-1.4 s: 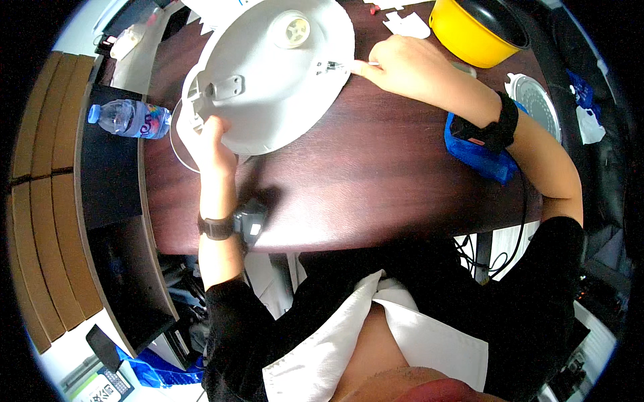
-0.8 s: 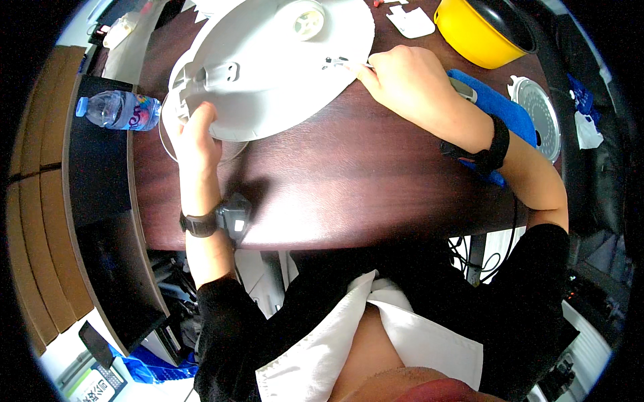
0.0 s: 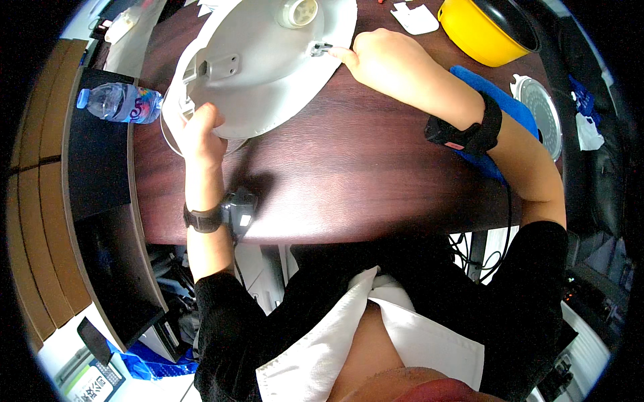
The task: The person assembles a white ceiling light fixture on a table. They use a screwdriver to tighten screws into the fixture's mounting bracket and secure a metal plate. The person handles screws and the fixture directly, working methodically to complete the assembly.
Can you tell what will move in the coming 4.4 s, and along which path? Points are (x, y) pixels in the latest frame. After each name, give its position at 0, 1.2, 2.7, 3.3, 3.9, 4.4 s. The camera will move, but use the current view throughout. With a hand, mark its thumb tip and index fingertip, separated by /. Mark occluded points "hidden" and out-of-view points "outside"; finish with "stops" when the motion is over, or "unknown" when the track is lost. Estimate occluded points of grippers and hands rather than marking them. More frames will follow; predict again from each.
white round plastic fixture cover: (266, 60) (258, 55) (257, 56) (257, 56) (253, 55) (257, 59)
gray-handled screwdriver: (394, 62) (404, 63) (381, 70) (389, 86) (384, 84) (396, 64)
left hand: (214, 116)/(213, 102) (201, 102)/(204, 83) (204, 101)/(207, 84) (203, 100)/(208, 84) (198, 97)/(202, 81) (200, 92)/(204, 74)
right hand: (340, 52)/(363, 60) (349, 55)/(374, 63) (322, 48)/(357, 62) (327, 54)/(360, 72) (327, 54)/(360, 74) (340, 62)/(369, 67)

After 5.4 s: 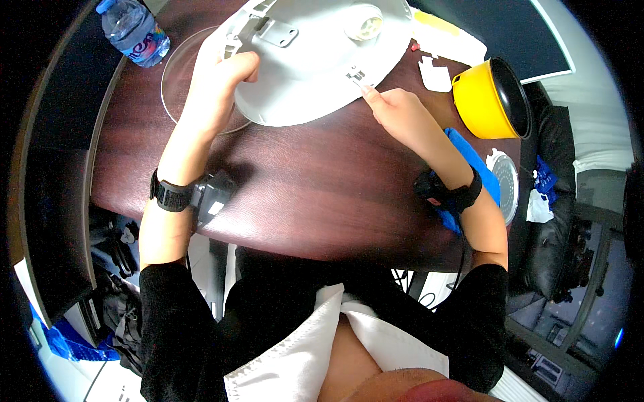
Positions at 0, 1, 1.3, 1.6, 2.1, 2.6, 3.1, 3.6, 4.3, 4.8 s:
gray-handled screwdriver: (394, 119) (418, 115) (412, 114) (413, 115) (413, 124) (412, 123) (391, 147) (413, 116) (405, 122) (394, 137)
left hand: (246, 60)/(260, 30) (251, 65)/(263, 29) (253, 65)/(264, 29) (262, 65)/(281, 19) (260, 59)/(275, 26) (255, 67)/(273, 26) (257, 75)/(276, 20) (254, 60)/(270, 24) (257, 65)/(275, 24) (255, 70)/(274, 19)
right hand: (367, 87)/(384, 115) (376, 91)/(397, 109) (372, 90)/(394, 108) (371, 91)/(391, 111) (373, 98)/(392, 119) (372, 96)/(390, 116) (361, 93)/(377, 127) (375, 94)/(394, 111) (368, 92)/(385, 112) (361, 90)/(381, 120)

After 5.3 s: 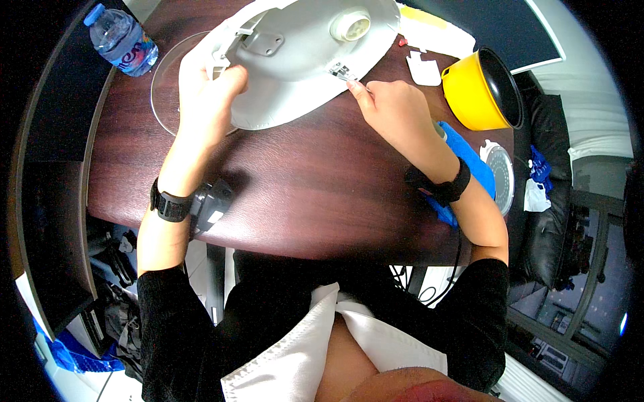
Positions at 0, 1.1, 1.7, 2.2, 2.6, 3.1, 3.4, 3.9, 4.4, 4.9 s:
white round plastic fixture cover: (304, 57) (303, 58) (304, 58) (296, 58) (306, 60) (318, 86) (323, 90) (321, 93) (321, 90) (322, 87)
gray-handled screwdriver: (396, 107) (393, 115) (405, 111) (388, 108) (409, 114) (425, 150) (427, 147) (430, 152) (402, 152) (395, 170)
left hand: (238, 67)/(250, 36) (241, 70)/(256, 24) (229, 70)/(241, 52) (241, 60)/(250, 33) (232, 66)/(246, 51) (236, 79)/(237, 86) (241, 81)/(241, 91) (247, 92)/(246, 104) (246, 91)/(251, 89) (246, 91)/(257, 74)
right hand: (354, 85)/(374, 102) (354, 88)/(375, 111) (356, 86)/(375, 103) (344, 78)/(367, 100) (363, 93)/(382, 112) (384, 129)/(403, 144) (384, 127)/(402, 141) (380, 125)/(395, 138) (370, 113)/(388, 140) (371, 120)/(386, 155)

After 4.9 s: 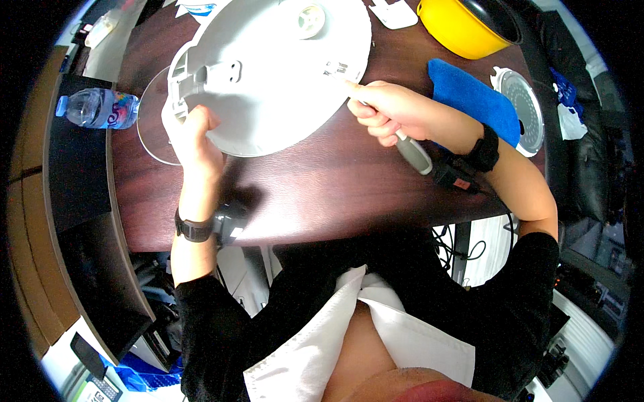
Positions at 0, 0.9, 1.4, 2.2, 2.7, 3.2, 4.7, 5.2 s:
white round plastic fixture cover: (274, 73) (274, 77) (273, 75) (288, 74) (281, 72) (276, 74) (278, 73) (272, 70)
gray-handled screwdriver: (390, 127) (420, 93) (394, 107) (397, 109) (404, 104) (404, 98) (411, 101) (415, 94)
left hand: (203, 109)/(208, 91) (204, 111)/(207, 90) (204, 110)/(200, 87) (244, 140)/(238, 102) (243, 133)/(233, 101) (242, 137)/(230, 112) (198, 108)/(210, 70) (207, 109)/(220, 69)
right hand: (345, 84)/(375, 113) (354, 83)/(381, 91) (346, 87)/(366, 100) (352, 88)/(376, 104) (355, 85)/(380, 96) (349, 79)/(379, 91) (368, 92)/(389, 100) (359, 88)/(383, 92)

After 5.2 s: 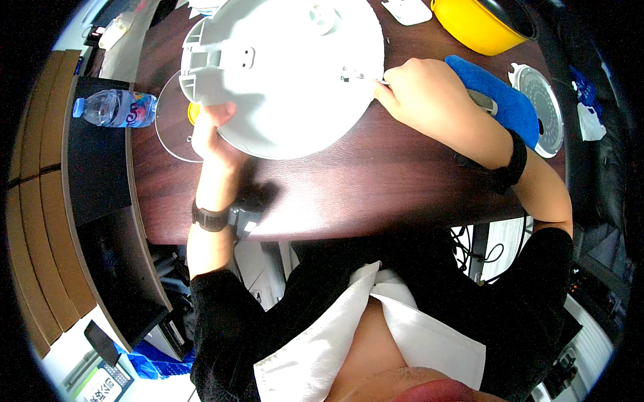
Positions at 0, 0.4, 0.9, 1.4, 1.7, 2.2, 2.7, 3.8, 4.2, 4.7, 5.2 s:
gray-handled screwdriver: (431, 91) (430, 92) (427, 89) (412, 95) (414, 112) (417, 92) (406, 85) (416, 86) (414, 78) (406, 101) (403, 103)
left hand: (222, 109)/(235, 70) (226, 113)/(238, 73) (225, 113)/(236, 77) (237, 121)/(247, 84) (243, 126)/(251, 90) (248, 120)/(246, 100) (256, 130)/(252, 85) (253, 132)/(238, 109) (247, 124)/(237, 122) (244, 124)/(234, 78) (239, 122)/(227, 95)
right hand: (374, 86)/(399, 90) (374, 87)/(398, 92) (371, 86)/(393, 89) (364, 84)/(383, 90) (355, 81)/(392, 108) (361, 84)/(388, 92) (347, 75)/(386, 87) (359, 83)/(390, 88) (353, 76)/(384, 80) (341, 75)/(383, 97) (345, 77)/(382, 98)

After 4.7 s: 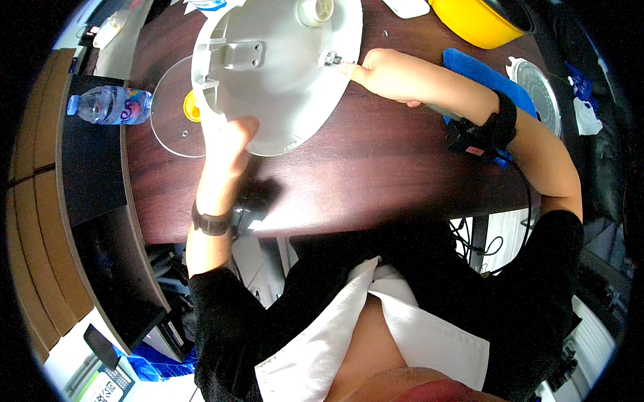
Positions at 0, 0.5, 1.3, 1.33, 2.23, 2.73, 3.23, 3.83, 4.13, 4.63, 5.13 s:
gray-handled screwdriver: (404, 92) (402, 94) (405, 85) (406, 85) (404, 93) (401, 101) (407, 76) (410, 87) (408, 93) (401, 104) (393, 122)
left hand: (241, 116)/(229, 71) (235, 115)/(223, 88) (240, 106)/(238, 104) (240, 106)/(238, 103) (249, 121)/(227, 127) (240, 111)/(232, 111) (234, 109)/(223, 101) (235, 108)/(225, 113) (237, 120)/(225, 106) (223, 120)/(229, 80) (228, 124)/(232, 74)
right hand: (339, 67)/(381, 89) (342, 69)/(380, 90) (355, 69)/(379, 82) (356, 69)/(380, 82) (349, 72)/(386, 85) (348, 73)/(383, 92) (355, 56)/(396, 75) (351, 61)/(389, 78) (352, 66)/(387, 84) (350, 66)/(383, 85) (349, 73)/(379, 94)

